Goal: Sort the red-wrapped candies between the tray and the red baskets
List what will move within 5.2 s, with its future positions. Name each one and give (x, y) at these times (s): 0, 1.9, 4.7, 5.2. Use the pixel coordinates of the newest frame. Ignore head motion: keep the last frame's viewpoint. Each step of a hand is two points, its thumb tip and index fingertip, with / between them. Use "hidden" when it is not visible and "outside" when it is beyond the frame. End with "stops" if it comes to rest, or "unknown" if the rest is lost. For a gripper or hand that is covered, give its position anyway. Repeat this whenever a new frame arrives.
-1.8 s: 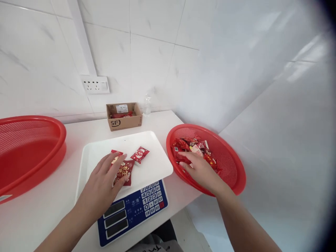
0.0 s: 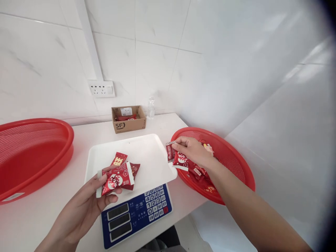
red candy packet with white round logo: (118, 178) (111, 194) (123, 207) (112, 205)
maroon candy with white patterned ends: (171, 151) (142, 164) stops
small white and red candy: hidden (187, 154) (128, 149) (128, 149)
left hand: (112, 176)/(115, 168) (111, 189)/(110, 179) (128, 182)/(128, 192) (111, 180)/(114, 185)
right hand: (171, 145)/(173, 148) (189, 154)/(191, 154) unknown

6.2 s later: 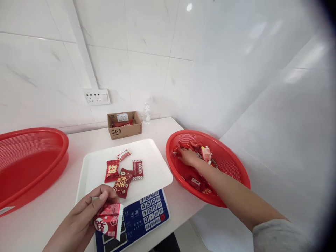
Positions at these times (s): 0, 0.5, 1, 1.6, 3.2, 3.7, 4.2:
red candy packet with white round logo: (109, 220) (93, 233) (86, 235) (74, 245) (160, 225) (168, 198) (187, 170)
small orange-red candy: hidden hidden (132, 165) hidden (125, 161) stops
left hand: (109, 190)/(114, 198) (94, 199)/(99, 212) (87, 200)/(96, 214) (74, 208)/(84, 219) unknown
right hand: (179, 157)/(179, 152) (183, 159)/(181, 159) (128, 165)/(125, 161) (104, 181)/(108, 165) (159, 226)/(170, 233) (170, 200)/(163, 204) (186, 169)/(185, 170)

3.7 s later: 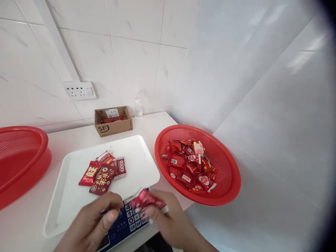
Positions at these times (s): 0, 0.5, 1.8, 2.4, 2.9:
red candy packet with gold character: (91, 173) (91, 173) (93, 173) outside outside
red candy packet with white round logo: (145, 202) (173, 169) (171, 170) stops
left hand: (111, 204)/(113, 204) (2, 192)/(5, 190) (89, 177)/(99, 166) (112, 187)/(115, 166) (51, 175)/(77, 160)
right hand: (146, 205)/(141, 208) (171, 168)/(172, 168) (167, 170)/(171, 168) (167, 171)/(169, 169) (167, 171)/(168, 169)

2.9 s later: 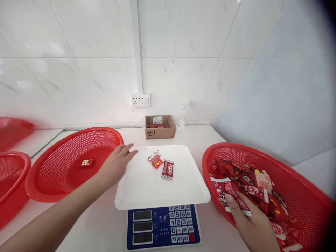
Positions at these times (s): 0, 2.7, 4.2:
red candy packet with white round logo: (227, 194) (168, 175) (154, 168)
left hand: (123, 160)/(137, 153) (108, 174)/(110, 164) unknown
right hand: (225, 193)/(222, 191) (170, 176)/(176, 159) (257, 176)/(249, 177)

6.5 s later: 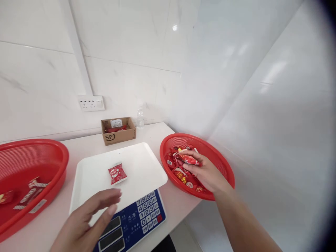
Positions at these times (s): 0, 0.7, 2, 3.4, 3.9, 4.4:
red candy packet with black character: (190, 160) (141, 180) (136, 166) (130, 167) stops
red candy with white label: hidden (120, 193) (115, 192) (124, 187) stops
right hand: (183, 164)/(179, 154) (136, 180)/(130, 177) (138, 179)/(134, 170) (194, 180)/(188, 172) (190, 172)/(186, 171) (185, 161)/(185, 164)

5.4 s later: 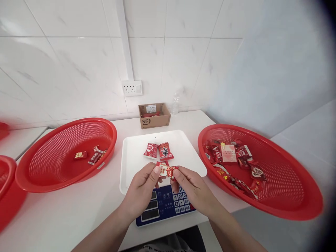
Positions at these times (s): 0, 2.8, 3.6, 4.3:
small red, white and gold candy: (167, 171) (149, 171) (147, 170) (146, 168)
long orange-red candy packet: hidden hidden (232, 167) (184, 202)
left hand: (160, 166)/(166, 178) (149, 169)/(145, 176) (160, 177)/(160, 159) (182, 199)/(175, 214)
right hand: (173, 170)/(174, 187) (236, 190)/(227, 191) (235, 169)/(234, 164) (181, 201)/(185, 208)

